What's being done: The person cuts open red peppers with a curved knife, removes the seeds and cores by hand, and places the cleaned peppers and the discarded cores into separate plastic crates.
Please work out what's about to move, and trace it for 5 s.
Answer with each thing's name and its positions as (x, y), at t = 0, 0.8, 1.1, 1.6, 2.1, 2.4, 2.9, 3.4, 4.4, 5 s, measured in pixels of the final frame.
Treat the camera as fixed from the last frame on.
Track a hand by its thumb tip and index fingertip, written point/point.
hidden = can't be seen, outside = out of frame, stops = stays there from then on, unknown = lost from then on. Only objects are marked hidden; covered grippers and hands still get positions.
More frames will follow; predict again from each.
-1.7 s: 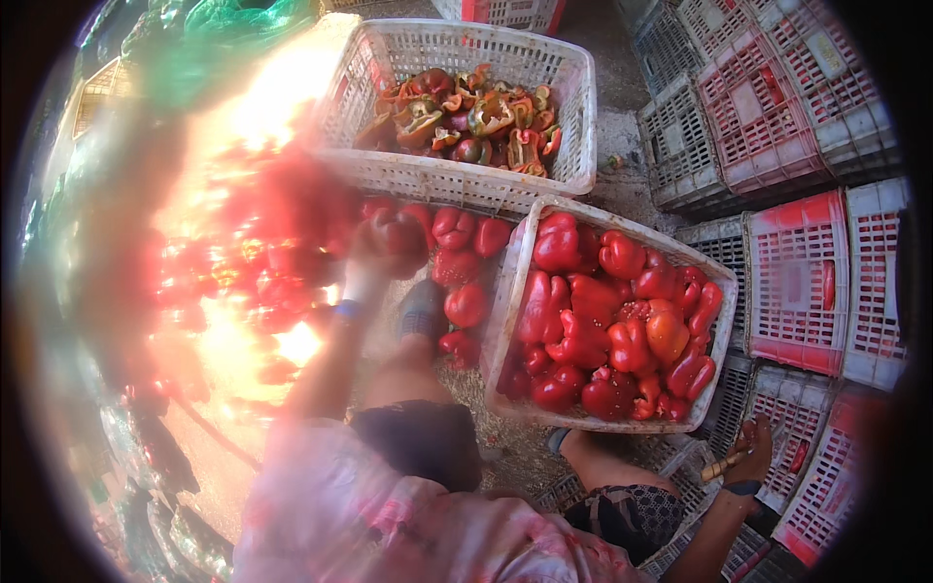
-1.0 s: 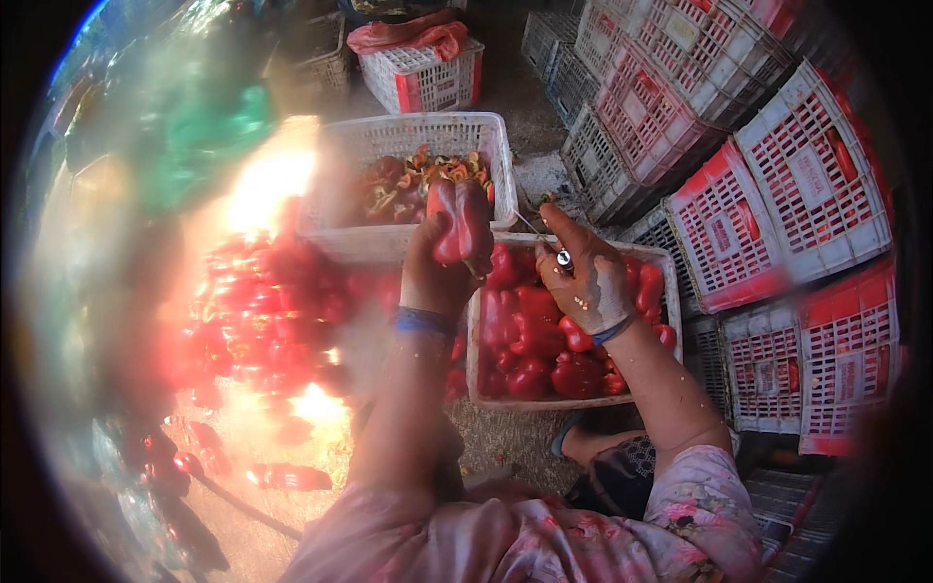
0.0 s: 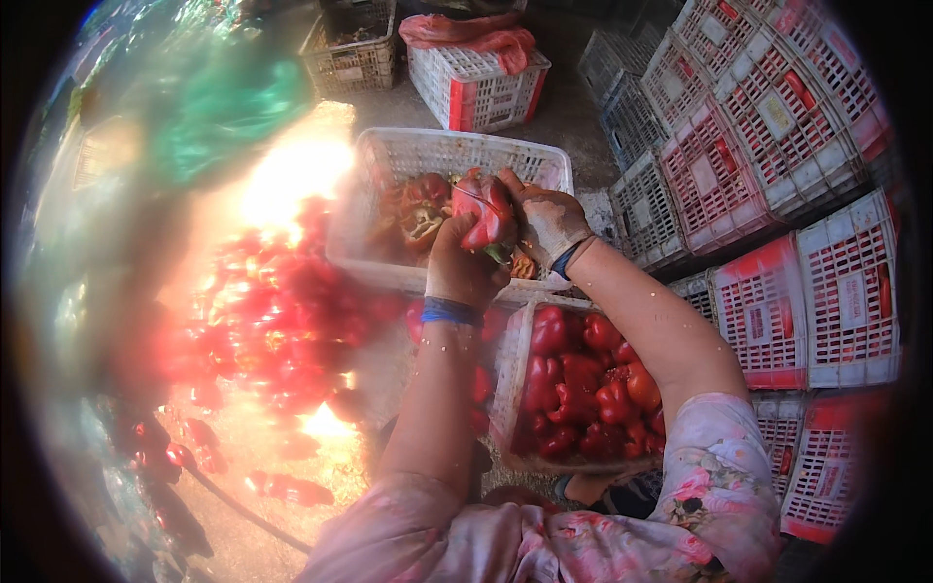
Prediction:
curved knife with wooden handle: (503, 207) (567, 175) (531, 185) (493, 216) (493, 210) (500, 196) (550, 199) (586, 200) (570, 184) (529, 213)
blemished red pepper: (484, 211) (520, 186) (491, 209) (484, 205) (476, 206) (495, 201) (501, 207) (546, 240) (485, 205) (498, 203)
left hand: (467, 217)/(491, 208) (506, 210)/(472, 176) (472, 208)/(488, 196) (454, 197)/(467, 179) (451, 195)/(468, 179) (489, 208)/(484, 200) (518, 205)/(487, 177) (559, 247)/(522, 192) (478, 203)/(497, 180) (507, 192)/(497, 188)
right hand: (510, 213)/(509, 175) (525, 206)/(510, 180) (503, 202)/(501, 192) (507, 228)/(510, 171) (507, 209)/(506, 164) (516, 185)/(502, 179) (524, 194)/(520, 189) (556, 227)/(544, 219) (546, 205)/(554, 173) (530, 231)/(528, 174)

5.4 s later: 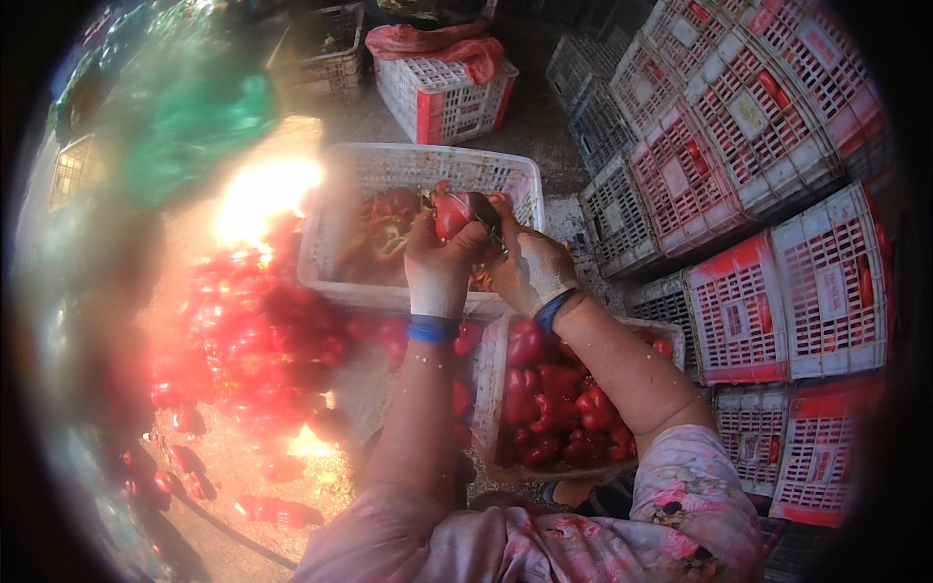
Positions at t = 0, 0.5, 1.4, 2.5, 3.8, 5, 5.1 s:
curved knife with wooden handle: (487, 227) (474, 225) (493, 214) (646, 392) (669, 390) (719, 424) (716, 421)
blemished red pepper: (462, 219) (440, 210) (441, 216) (627, 383) (637, 405) hidden hidden
pale pepper core with stem: hidden hidden hidden hidden (641, 391) (717, 402) (713, 396)
left hand: (480, 218)/(459, 209) (452, 210)/(439, 203) (448, 209)/(434, 190) (628, 378)/(616, 380) (647, 422)/(633, 414) (530, 505)/(517, 510) (506, 486)/(491, 496)
right hand: (497, 245)/(496, 188) (468, 255)/(457, 215) (479, 216)/(480, 218) (628, 384)/(622, 370) (651, 392)/(651, 381) (731, 411)/(716, 414) (726, 412)/(714, 410)

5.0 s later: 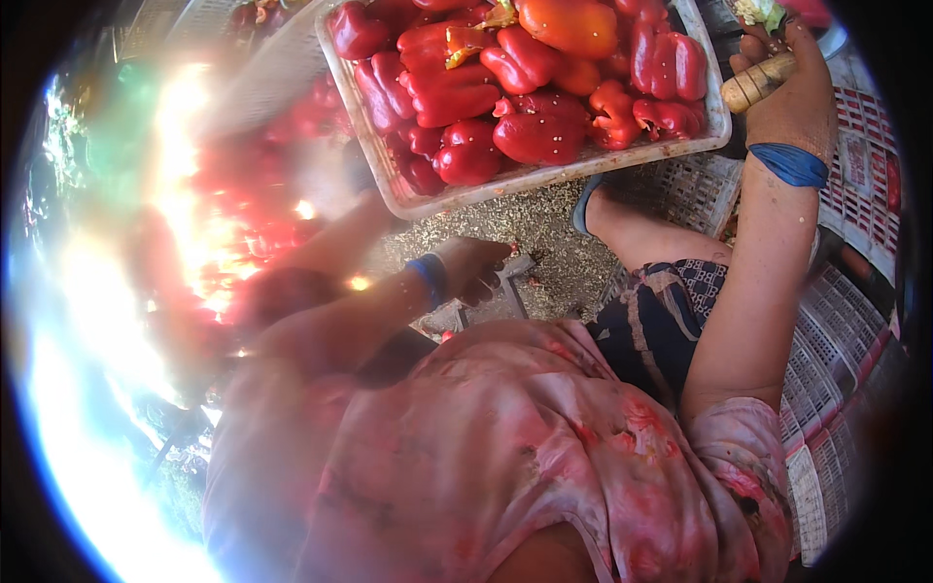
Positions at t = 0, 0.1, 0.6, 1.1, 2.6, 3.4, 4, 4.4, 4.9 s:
curved knife with wooden handle: (787, 67) (777, 54) (737, 41) (696, 19) (744, 36) (792, 318) (800, 457) (766, 467) (603, 517)
red bell pepper: hidden hidden (401, 178) (401, 178) (383, 171) (522, 489) (838, 469) (665, 568) outside
pale pepper core with stem: (758, 12) outside (699, 0) outside outside hidden hidden hidden hidden
left hand: (504, 247)/(501, 258) (482, 224)/(478, 243) (402, 172)/(406, 185) (376, 201)/(380, 211) (360, 146)/(367, 147) (567, 339)/(427, 91) unknown
right hand: (800, 37)/(771, 43) (786, 30)/(761, 28) (725, 4)/outside outside outside (811, 325)/(786, 272) unknown

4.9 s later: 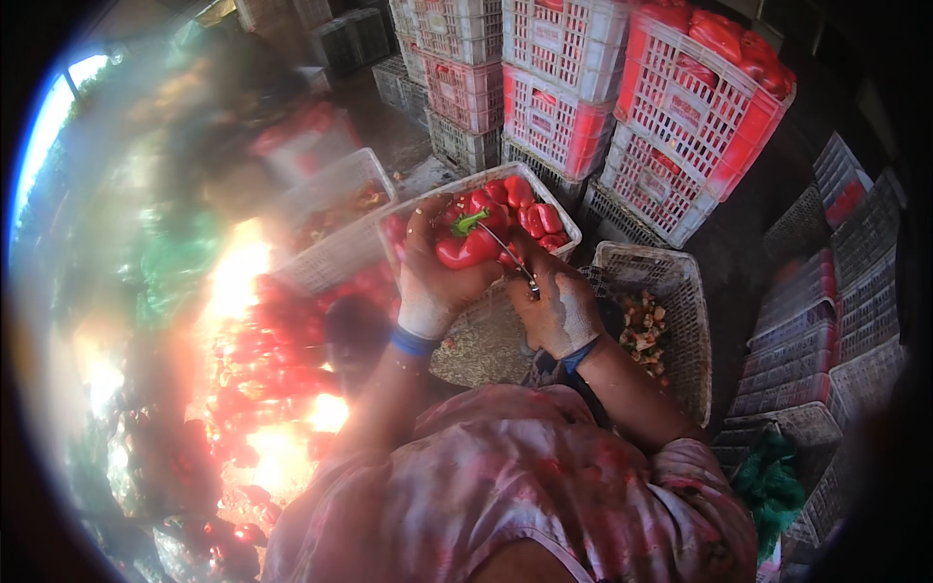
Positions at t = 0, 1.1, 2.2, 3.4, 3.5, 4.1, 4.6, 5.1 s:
curved knife with wooden handle: (516, 262) (472, 201) (537, 184) (471, 206) (473, 205) (478, 201) (469, 212) (542, 177)
red bell pepper: (469, 236) (447, 215) (424, 217) (455, 214) (456, 212) (458, 212) (434, 226) (478, 227)
pale pepper core with stem: hidden hidden hidden hidden hidden hidden (464, 219) (527, 171)
left hand: (498, 260)/(445, 200) (447, 221)/(440, 210) (415, 204)/(430, 207) (447, 205)/(455, 211) (448, 207)/(458, 213) (461, 209)/(466, 204) (440, 215)/(442, 211) (484, 237)/(474, 214)
right hand: (522, 284)/(519, 238) (460, 197)/(450, 203) (535, 187)/(550, 186) (453, 214)/(463, 218) (455, 213)/(459, 219) (465, 207)/(470, 213) (463, 221)/(465, 205) (524, 169)/(528, 173)

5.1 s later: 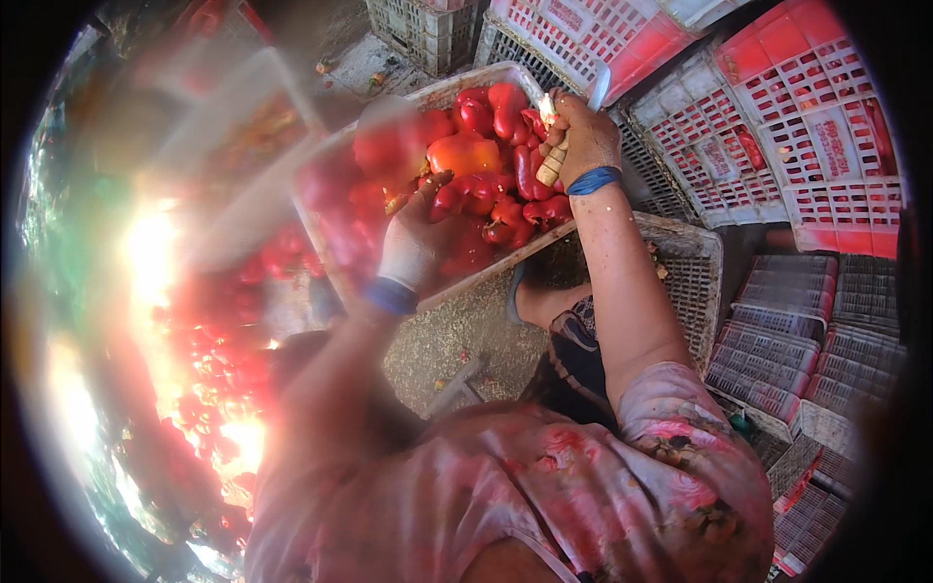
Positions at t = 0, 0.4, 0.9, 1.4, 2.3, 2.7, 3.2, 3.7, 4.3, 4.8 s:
curved knife with wooden handle: (574, 128) (597, 124) (706, 229) (542, 192) (426, 214) (325, 197) (391, 210) (411, 175) (453, 227) (469, 176)
red bell pepper: (452, 197) (513, 197) (501, 198) stops
large red bell pepper: hidden hidden hidden (255, 272) (256, 253) (273, 199) (310, 161) (362, 171) (388, 191) (404, 183)
left hand: (464, 220)/(446, 174) (526, 231)/(513, 184) (307, 209)/(306, 185) (286, 260)/(271, 271) (254, 259)/(252, 243) (320, 235)/(230, 168) (307, 161)/(292, 151) (359, 188)/(370, 172) (332, 188)/(350, 159) (417, 211)/(401, 180)
right hand: (543, 107)/(547, 113) (567, 113)/(570, 114) (692, 221)/(697, 229) (521, 176)/(525, 167) (410, 220)/(404, 219) (318, 232)/(321, 212) (371, 228)/(383, 226) (367, 197)/(376, 166) (425, 155)/(408, 175) (436, 156)/(436, 171)

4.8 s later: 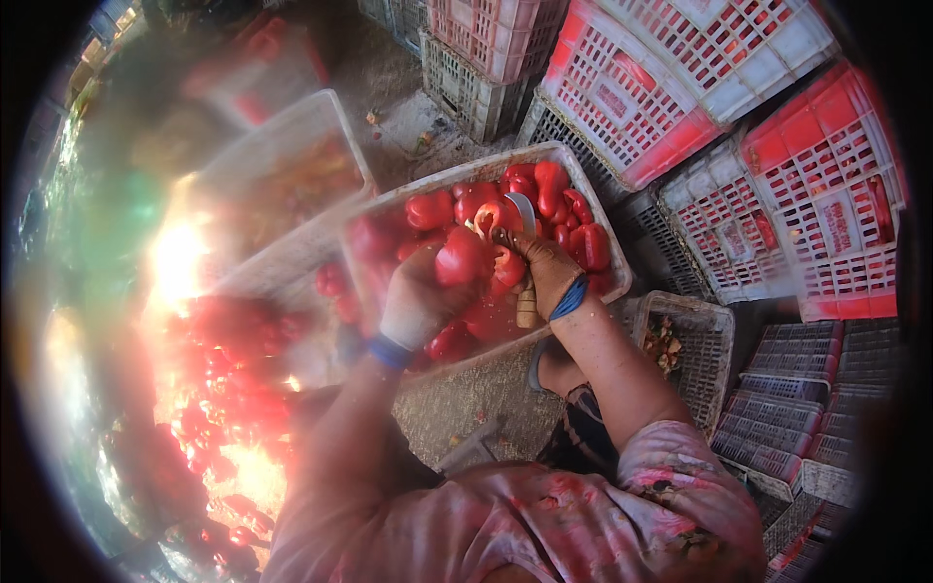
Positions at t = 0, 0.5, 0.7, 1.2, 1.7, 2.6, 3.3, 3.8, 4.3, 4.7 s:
curved knife with wooden handle: (526, 255) (514, 176) (511, 176) (465, 286) (487, 272) (565, 243) (670, 274) (680, 281) (689, 287) (609, 273)
large red bell pepper: (469, 255) (391, 236) (394, 245) (453, 276) (456, 278) (409, 216) (421, 221) (415, 229) stops
red bell pepper: hidden hidden hidden hidden hidden hidden (327, 280) (333, 282) (338, 284) (298, 278)
seedy pepper core: hidden hidden hidden hidden (465, 305) (517, 256) (651, 249) hidden hidden hidden
left hand: (479, 283)/(466, 252) (425, 243)/(427, 238) (412, 241)/(423, 235) (433, 236)/(454, 234) (464, 272)/(471, 258) (420, 220)/(393, 193) (435, 232)/(438, 206) (304, 245)/(294, 249) (349, 280)/(333, 272) (306, 276)/(294, 264)
right hand: (500, 234)/(496, 247) (524, 190)/(519, 171) (512, 188)/(513, 170) (456, 297)/(466, 251) (461, 300)/(468, 281) (534, 253)/(532, 244) (671, 236)/(654, 235) (711, 332)/(721, 330) (672, 266)/(681, 265) (588, 240)/(589, 240)

